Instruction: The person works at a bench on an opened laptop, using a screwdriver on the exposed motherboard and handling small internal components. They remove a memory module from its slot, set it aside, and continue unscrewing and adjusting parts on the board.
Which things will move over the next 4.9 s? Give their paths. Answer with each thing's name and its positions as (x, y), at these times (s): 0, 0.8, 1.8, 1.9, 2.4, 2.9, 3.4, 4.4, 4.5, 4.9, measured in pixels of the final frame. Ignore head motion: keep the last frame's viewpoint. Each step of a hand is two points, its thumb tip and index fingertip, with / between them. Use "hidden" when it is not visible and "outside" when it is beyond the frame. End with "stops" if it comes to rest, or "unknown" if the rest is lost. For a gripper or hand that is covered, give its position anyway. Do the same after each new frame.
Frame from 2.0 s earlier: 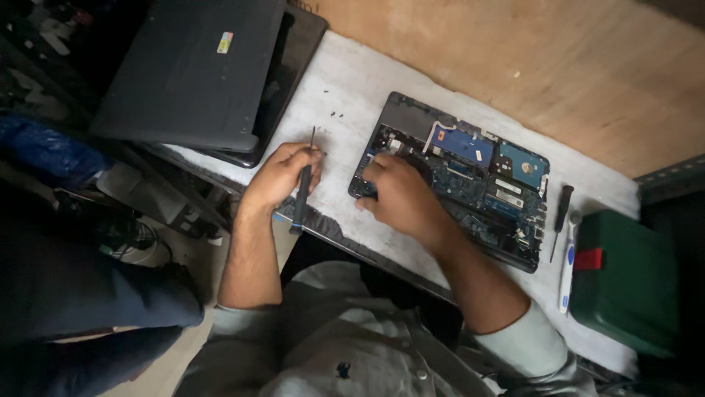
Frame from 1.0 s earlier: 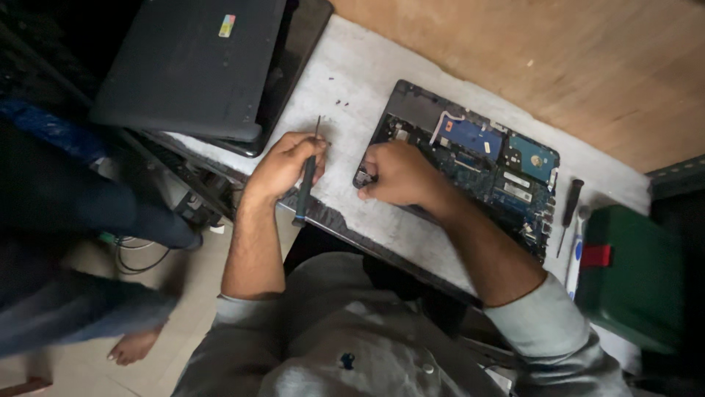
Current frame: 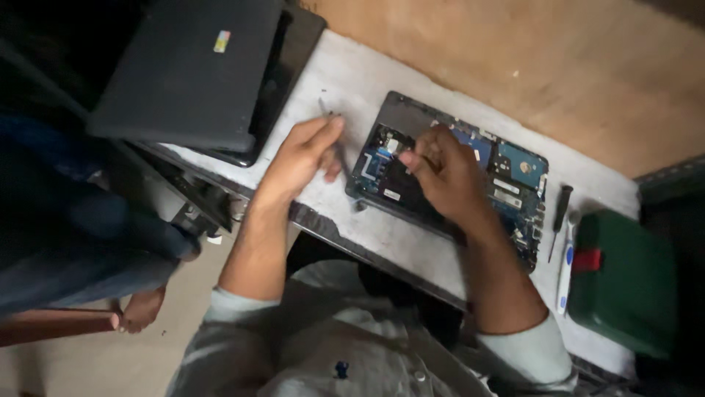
dark green precision screwdriver: (342, 157) (290, 102) (317, 122) (321, 125) (311, 124) (292, 117) (284, 120) (275, 126) (270, 135) (269, 132)
left hand: (337, 121)/(339, 145) (286, 86)/(297, 107) (285, 170)/(275, 162) (287, 170)/(278, 164) (270, 145)/(270, 132) (237, 133)/(239, 114) (226, 124)/(222, 101) (259, 150)/(277, 118) (261, 149)/(276, 126) (258, 151)/(272, 125)
right hand: (403, 156)/(420, 154) (303, 165)/(281, 143) (318, 133)/(333, 102) (322, 133)/(335, 104) (312, 130)/(319, 104) (294, 128)/(299, 92) (289, 125)/(292, 84) (287, 128)/(292, 98) (279, 131)/(276, 108) (275, 136)/(282, 106)

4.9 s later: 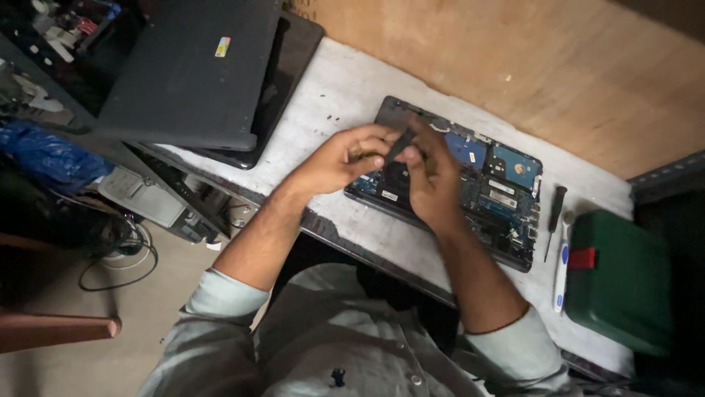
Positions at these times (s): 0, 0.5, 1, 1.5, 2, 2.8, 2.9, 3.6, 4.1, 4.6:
dark green precision screwdriver: (398, 147) (403, 134) (412, 114) (425, 109) (421, 107) (420, 99) (424, 97) (410, 96) (415, 95) (417, 107)
left hand: (385, 165)/(398, 139) (360, 120)/(367, 121) (357, 148)/(371, 137) (367, 144)/(365, 139) (330, 109)/(331, 114) (344, 108)/(340, 108) (344, 109)/(341, 108) (334, 113)/(342, 108) (410, 110)/(424, 77) (405, 121)/(418, 91)
right hand: (406, 151)/(413, 122) (394, 148)/(416, 106) (416, 118)/(440, 78) (430, 112)/(465, 74) (421, 113)/(439, 80) (406, 106)/(433, 68) (409, 105)/(439, 66) (406, 109)/(425, 66) (419, 103)/(431, 69) (425, 109)/(434, 78)

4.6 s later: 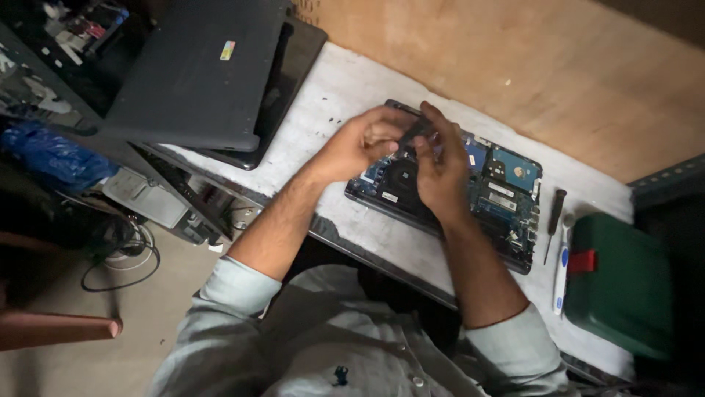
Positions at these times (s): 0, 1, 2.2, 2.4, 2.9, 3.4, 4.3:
dark green precision screwdriver: (409, 136) (405, 133) (421, 124) (425, 122) (422, 121) (421, 123) (434, 119)
left hand: (397, 149)/(410, 119) (410, 150)/(410, 125) (371, 145)/(383, 137) (369, 154)/(379, 147) (371, 158)/(372, 154) (368, 161)/(370, 158) (321, 139)/(319, 135)
right hand: (417, 138)/(426, 107) (400, 144)/(418, 111) (414, 132)/(447, 97) (418, 127)/(451, 92) (414, 126)/(449, 90) (416, 126)/(450, 90) (423, 124)/(456, 94)

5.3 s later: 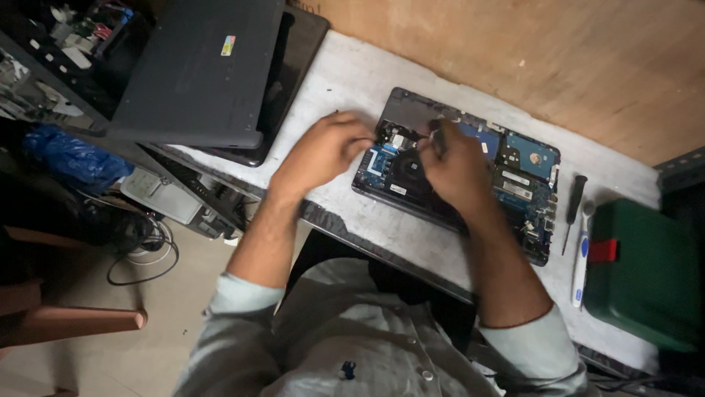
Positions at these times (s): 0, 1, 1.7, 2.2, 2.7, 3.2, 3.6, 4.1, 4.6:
dark green precision screwdriver: (437, 143) (413, 156) (409, 153) (408, 153) (405, 156) (403, 159) (400, 163) (399, 167) (397, 168)
left hand: (369, 146)/(370, 140) (377, 155)/(378, 154) (376, 152)/(376, 154) (367, 156)/(376, 152) (369, 150)/(375, 144) (356, 156)/(362, 152) (353, 158)/(357, 155) (349, 162)/(358, 158) (355, 163)/(363, 150)
right hand: (422, 140)/(428, 128) (402, 160)/(405, 153) (395, 158)/(401, 151) (394, 155)/(400, 150) (391, 158)/(397, 153) (389, 160)/(394, 152) (385, 163)/(394, 155) (383, 168)/(392, 161) (383, 169)/(390, 161)

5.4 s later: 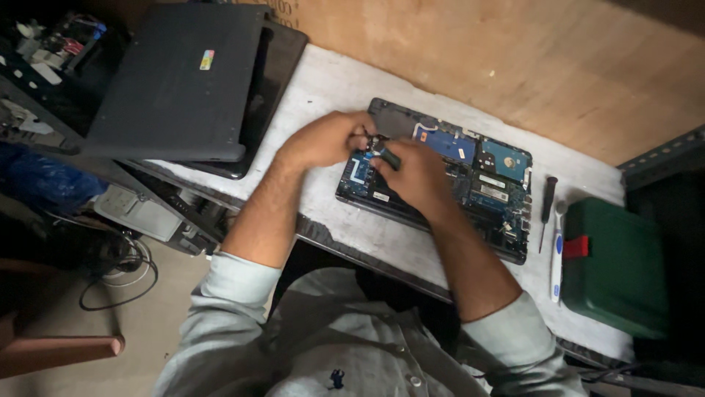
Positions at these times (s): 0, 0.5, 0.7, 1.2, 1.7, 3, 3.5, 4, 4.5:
dark green precision screwdriver: (390, 159) (390, 155) (390, 153) (395, 143) (401, 143) (432, 148) (440, 157) (448, 152) (456, 150)
small blue circuit board: (360, 169) (360, 169) (366, 167) (365, 162) (367, 128) (393, 123) (397, 129) (403, 141) (386, 143)
left hand: (366, 144)/(372, 134) (364, 145)/(371, 141) (367, 156)/(369, 149) (369, 145)/(365, 147) (357, 104)/(372, 100) (389, 109)/(396, 104) (392, 113)/(402, 105) (394, 106)/(407, 110) (394, 122)/(394, 120)
right hand: (374, 164)/(381, 154) (372, 161)/(375, 146) (382, 156)/(382, 142) (378, 145)/(389, 133) (384, 144)/(397, 141) (408, 142)/(399, 139) (408, 151)/(398, 154) (409, 162)/(414, 143) (420, 152)/(420, 144)

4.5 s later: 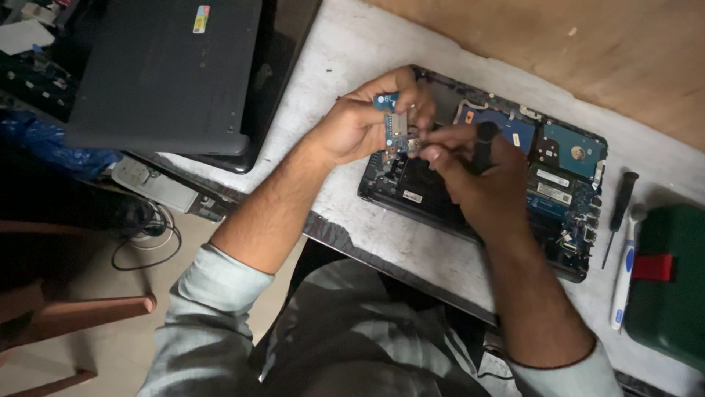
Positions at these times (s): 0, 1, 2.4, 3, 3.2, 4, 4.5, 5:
dark green precision screwdriver: (483, 152) (414, 208) (413, 195) (486, 169) hidden hidden hidden (459, 280)
small blue circuit board: (397, 125) (352, 88) (353, 91) (357, 90) (366, 89) (322, 80) (316, 93) (343, 80)
left hand: (398, 112)/(398, 109) (369, 75)/(363, 66) (369, 74)/(373, 71) (372, 71)/(378, 68) (380, 76)/(391, 69) (301, 41)/(343, 53) (293, 54)/(338, 67) (343, 51)/(362, 58)
right hand: (432, 152)/(434, 141) (420, 219)/(384, 193) (408, 217)/(381, 190) (492, 125)/(443, 146) (610, 172)/(518, 144) (440, 245)/(447, 254) (446, 269)/(452, 272) (440, 285)/(452, 265)

